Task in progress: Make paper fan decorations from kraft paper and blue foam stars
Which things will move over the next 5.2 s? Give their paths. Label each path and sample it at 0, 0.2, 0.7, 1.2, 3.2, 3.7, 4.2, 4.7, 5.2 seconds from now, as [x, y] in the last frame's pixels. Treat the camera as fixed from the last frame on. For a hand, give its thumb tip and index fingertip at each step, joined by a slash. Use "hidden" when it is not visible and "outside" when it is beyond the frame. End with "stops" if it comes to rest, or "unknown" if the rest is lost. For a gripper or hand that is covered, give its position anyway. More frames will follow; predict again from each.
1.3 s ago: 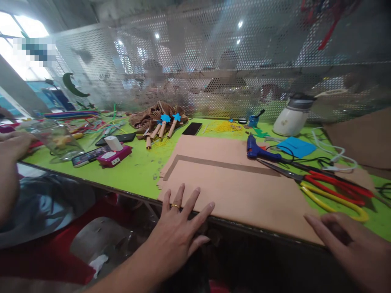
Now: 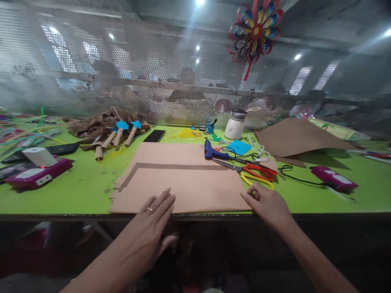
left hand: [171, 231]/[177, 205] [184, 234]/[190, 205] [189, 243]/[198, 208] [187, 237]/[198, 208] [158, 261]/[160, 219] [121, 245]/[126, 221] [118, 236]/[123, 218] [178, 249]/[185, 216] [152, 244]/[158, 213]
right hand: [245, 193]/[251, 197] [244, 193]/[251, 198] [249, 191]/[252, 193] [202, 242]/[197, 215] unknown

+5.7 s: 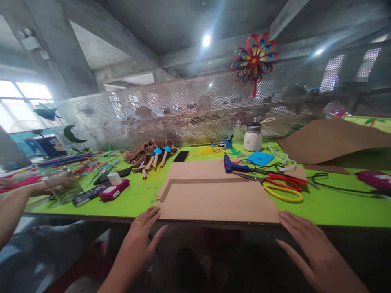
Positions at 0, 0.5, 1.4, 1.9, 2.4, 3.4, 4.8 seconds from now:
large kraft paper sheet: [215, 201] [216, 200] [207, 199] [202, 198] [199, 196] [203, 196] [205, 198]
red and black utility knife: [294, 179] [294, 179] [294, 179] [294, 179] [279, 171] [299, 222] [304, 234]
left hand: [162, 229]/[161, 213] [166, 211]/[159, 213] unknown
right hand: [282, 246]/[279, 220] [284, 240]/[279, 219] [278, 233]/[269, 217] [277, 188]/[272, 187] [271, 171]/[271, 173] [308, 227]/[290, 216] [309, 243]/[288, 230]

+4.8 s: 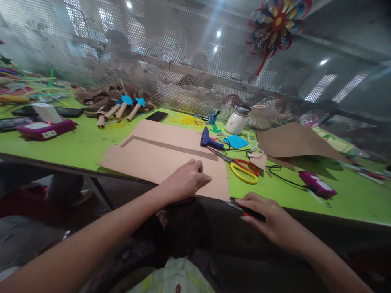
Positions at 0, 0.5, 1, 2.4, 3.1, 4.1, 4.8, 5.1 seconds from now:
large kraft paper sheet: [168, 166] [171, 167] [179, 169] [177, 168] [180, 171] [184, 175] stops
red and black utility knife: [246, 210] [242, 208] [257, 211] [227, 207] [199, 203] [190, 202] [156, 198] [148, 197]
left hand: [208, 181]/[201, 187] [211, 181]/[205, 187] [209, 183]/[205, 188] [198, 184]/[205, 185] [197, 185]/[203, 185] [152, 176]/[162, 176] stops
right hand: [247, 217]/[235, 206] [244, 217]/[235, 204] [254, 216]/[245, 203] [227, 215]/[226, 210] [201, 210]/[201, 208] [193, 209]/[193, 208] [161, 206]/[164, 204] [153, 205]/[157, 201]

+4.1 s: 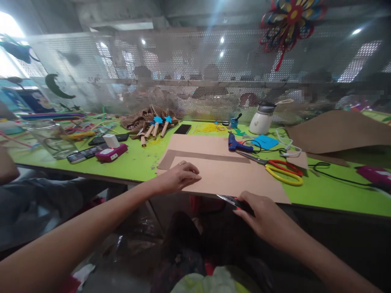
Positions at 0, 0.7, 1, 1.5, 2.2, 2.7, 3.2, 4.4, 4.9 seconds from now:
red and black utility knife: [236, 203] [200, 202] [194, 202] [196, 201] [197, 203] [187, 202] [179, 203] [265, 158] [255, 153]
left hand: [196, 181]/[204, 180] [196, 182]/[203, 180] [197, 182]/[203, 181] [183, 182]/[190, 179] [182, 180]/[191, 179] [182, 180]/[191, 179] [183, 180]/[191, 180] [195, 188]/[193, 175] [196, 187]/[191, 177]
right hand: [239, 210]/[238, 209] [209, 207]/[211, 205] [202, 206]/[204, 202] [205, 206]/[207, 204] [204, 207]/[206, 206] [195, 207]/[198, 205] [186, 205]/[188, 203] [262, 165]/[261, 161] [252, 163]/[250, 158]

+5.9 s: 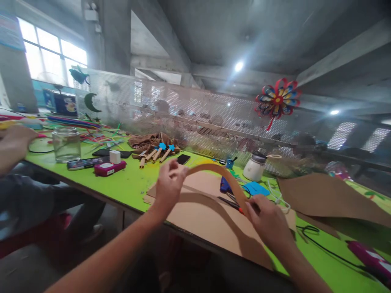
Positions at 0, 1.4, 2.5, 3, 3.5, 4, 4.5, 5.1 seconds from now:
kraft paper strip: [212, 167] [211, 203] [212, 187] [220, 194] [224, 192] [225, 193] [225, 191] [226, 190]
left hand: [183, 168]/[176, 159] [212, 184]/[220, 184] [216, 190]/[218, 188] [222, 200]/[228, 202] [224, 211]/[227, 195] [224, 210]/[228, 197] stops
right hand: [248, 203]/[250, 209] [222, 212]/[217, 215] [217, 190]/[221, 203] [225, 187]/[221, 191] [227, 187]/[228, 191] [230, 185]/[228, 189] [230, 182]/[233, 194] [231, 182]/[230, 190]

